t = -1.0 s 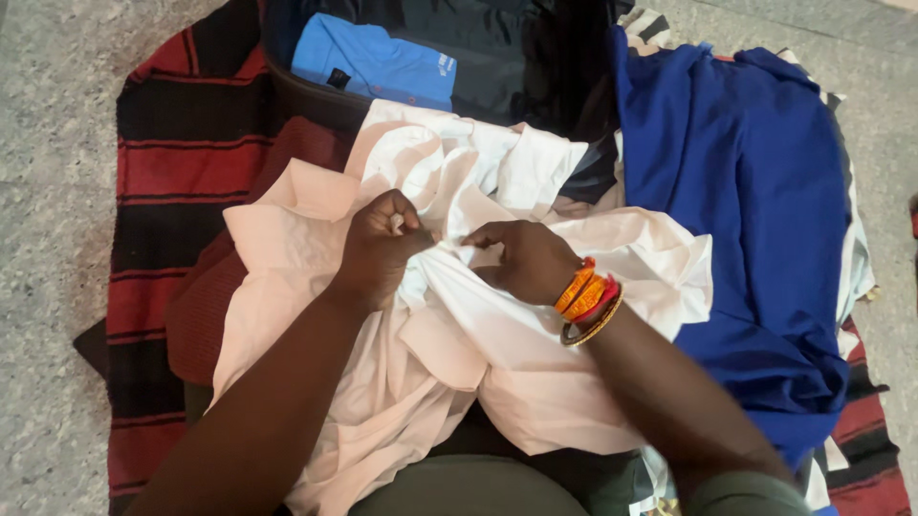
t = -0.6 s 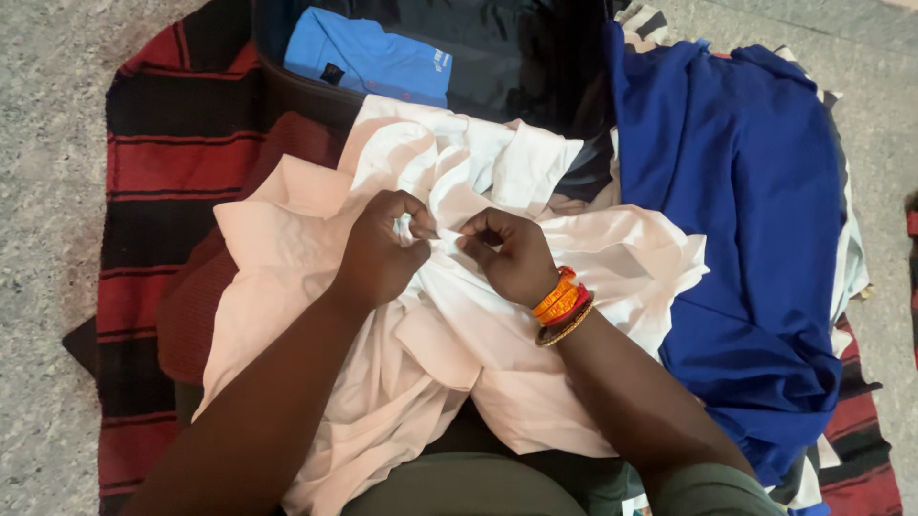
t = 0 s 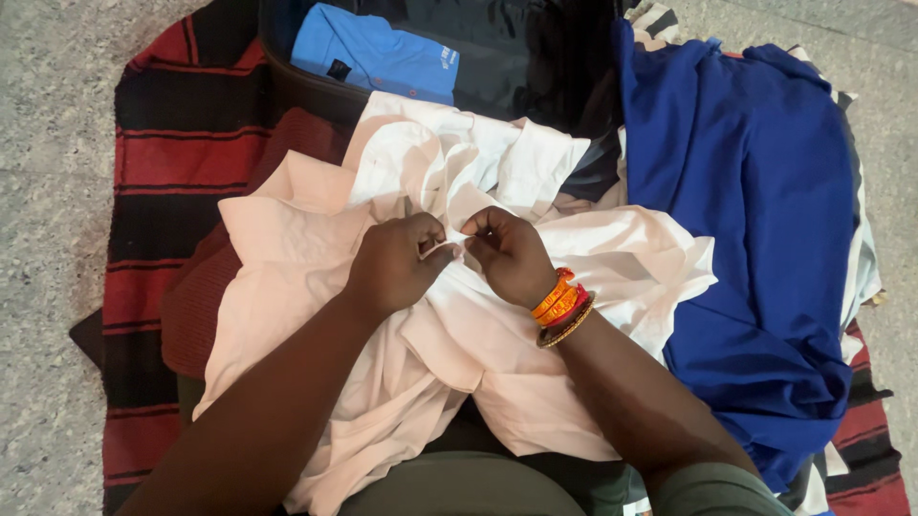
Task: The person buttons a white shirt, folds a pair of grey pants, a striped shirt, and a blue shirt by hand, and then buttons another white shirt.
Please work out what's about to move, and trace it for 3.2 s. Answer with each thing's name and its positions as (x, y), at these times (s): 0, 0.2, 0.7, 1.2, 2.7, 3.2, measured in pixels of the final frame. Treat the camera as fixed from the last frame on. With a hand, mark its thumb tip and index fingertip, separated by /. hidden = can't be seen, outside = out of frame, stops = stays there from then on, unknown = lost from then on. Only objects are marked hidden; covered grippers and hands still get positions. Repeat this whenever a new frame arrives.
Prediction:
white button-up shirt: (448, 298) (451, 299) (447, 298) (449, 300) (902, 284) outside
left hand: (457, 252)/(436, 245) (456, 251)/(438, 247) (451, 248)/(449, 241) (427, 235)/(429, 230) (449, 274)/(450, 217) (423, 186)/(393, 109)
right hand: (467, 240)/(464, 234) (461, 242)/(461, 238) (467, 232)/(465, 237) (466, 260)/(470, 257) outside outside

